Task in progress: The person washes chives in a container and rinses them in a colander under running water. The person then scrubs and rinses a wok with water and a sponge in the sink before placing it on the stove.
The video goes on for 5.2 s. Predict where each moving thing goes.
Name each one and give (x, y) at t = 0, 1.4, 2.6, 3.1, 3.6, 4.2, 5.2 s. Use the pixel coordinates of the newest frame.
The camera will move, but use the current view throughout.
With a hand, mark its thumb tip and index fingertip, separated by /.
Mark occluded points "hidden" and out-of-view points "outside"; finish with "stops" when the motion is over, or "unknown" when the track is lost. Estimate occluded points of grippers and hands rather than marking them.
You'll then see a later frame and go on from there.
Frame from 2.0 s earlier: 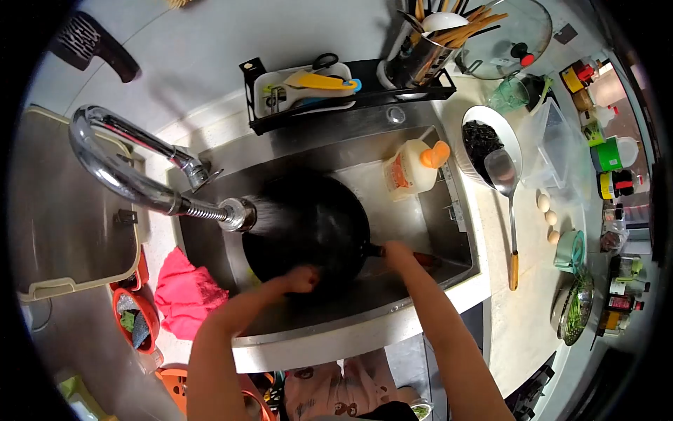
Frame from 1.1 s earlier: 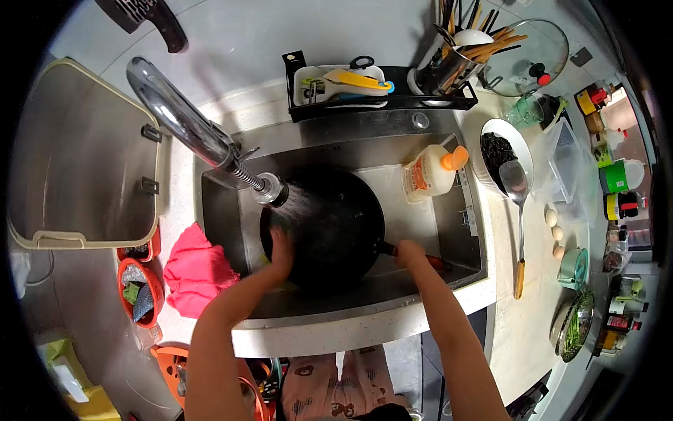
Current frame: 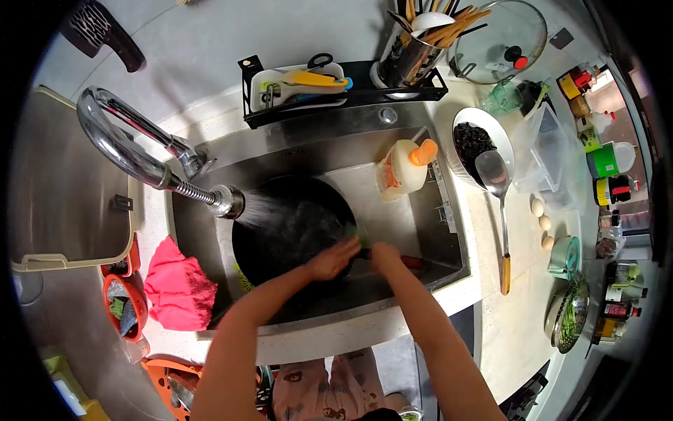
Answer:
black wok with wooden handle: (296, 235) (296, 239) (297, 237) (282, 242) (271, 266) (313, 241) (270, 253)
green scouring sponge: (355, 236) hidden (341, 235) (294, 248) (233, 263) (210, 251) (240, 259)
chrome faucet with spray head: (226, 201) (226, 201) (226, 201) (226, 201) (226, 201) (218, 202) (251, 207)
left hand: (346, 261)/(358, 247) (322, 239)/(326, 231) (333, 240)/(339, 228) (265, 257)/(266, 247) (219, 253)/(230, 246) (214, 223)/(188, 193) (247, 221)/(243, 199)
right hand: (374, 263)/(376, 259) (378, 260)/(380, 256) (377, 263)/(379, 259) (357, 288)/(366, 286) (292, 327)/(298, 327) (354, 328)/(360, 310) (296, 297)/(300, 305)

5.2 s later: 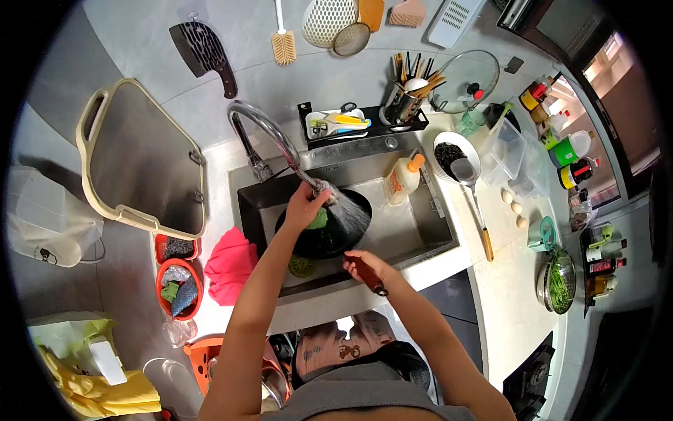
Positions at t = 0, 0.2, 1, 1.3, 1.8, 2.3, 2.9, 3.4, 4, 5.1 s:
black wok with wooden handle: (328, 224) (328, 225) (346, 223) (338, 230) (362, 225) (352, 216) (346, 217) (340, 219) (367, 212) (355, 215)
green scouring sponge: (318, 219) (318, 218) (320, 216) (316, 218) (302, 216) (313, 227) (319, 218) (316, 210) (314, 222) hidden
chrome faucet with spray head: (322, 191) (301, 183) (327, 189) (322, 191) (304, 191) (321, 201) (331, 193) (322, 184) (325, 201) (299, 188)
left hand: (327, 193)/(319, 184) (311, 187)/(295, 176) (328, 189)/(320, 181) (326, 193)/(315, 185) (312, 194)/(299, 183) (323, 201)/(315, 192) (331, 190)/(319, 183) (328, 187)/(312, 177) (327, 197)/(319, 191) (308, 193)/(292, 184)
right hand: (346, 253)/(348, 260) (345, 263)/(349, 264) (383, 264)/(383, 251) (376, 264)/(377, 258) (409, 269)/(404, 265) (377, 253)/(374, 255) (361, 250)/(357, 251) (351, 255)/(354, 256) (382, 275)/(382, 272) (367, 282)/(366, 282)

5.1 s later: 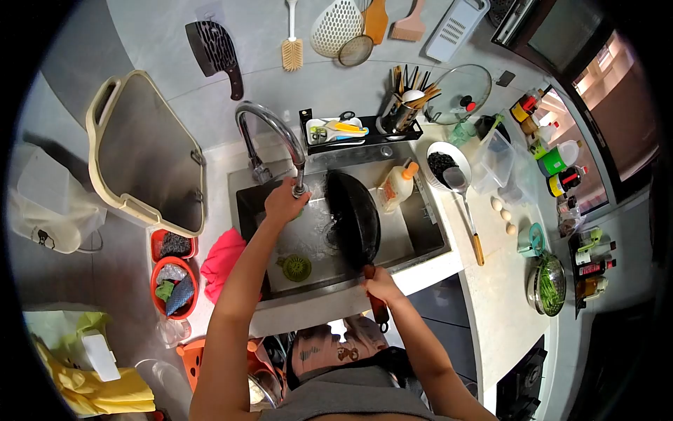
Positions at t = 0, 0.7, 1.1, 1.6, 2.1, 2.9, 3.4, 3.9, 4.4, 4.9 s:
black wok with wooden handle: (353, 218) (339, 228) (332, 225) (361, 210) (364, 213) (341, 225) (329, 239) (367, 218) (429, 252) (508, 337)
green scouring sponge: hidden (308, 229) (305, 217) (294, 226) (285, 233) hidden hidden (208, 272) stops
chrome faucet with spray head: (300, 191) (314, 202) (311, 193) (302, 191) stops
left hand: (309, 195)/(293, 186) (321, 200)/(307, 200) (319, 194)/(306, 189) (285, 167)/(282, 173) (281, 217)/(286, 220) (273, 247)/(279, 253) (193, 270)/(185, 263) (303, 246)/(306, 251) (386, 278)/(373, 279) (471, 348)/(463, 349)
right hand: (364, 282)/(363, 283) (364, 269)/(358, 269) (353, 278)/(350, 275) (372, 277)/(375, 271) (378, 273)/(379, 271) (359, 282)/(361, 280) (350, 280)/(351, 280) (376, 290)/(378, 282) (432, 334)/(426, 320) (478, 399)/(478, 385)

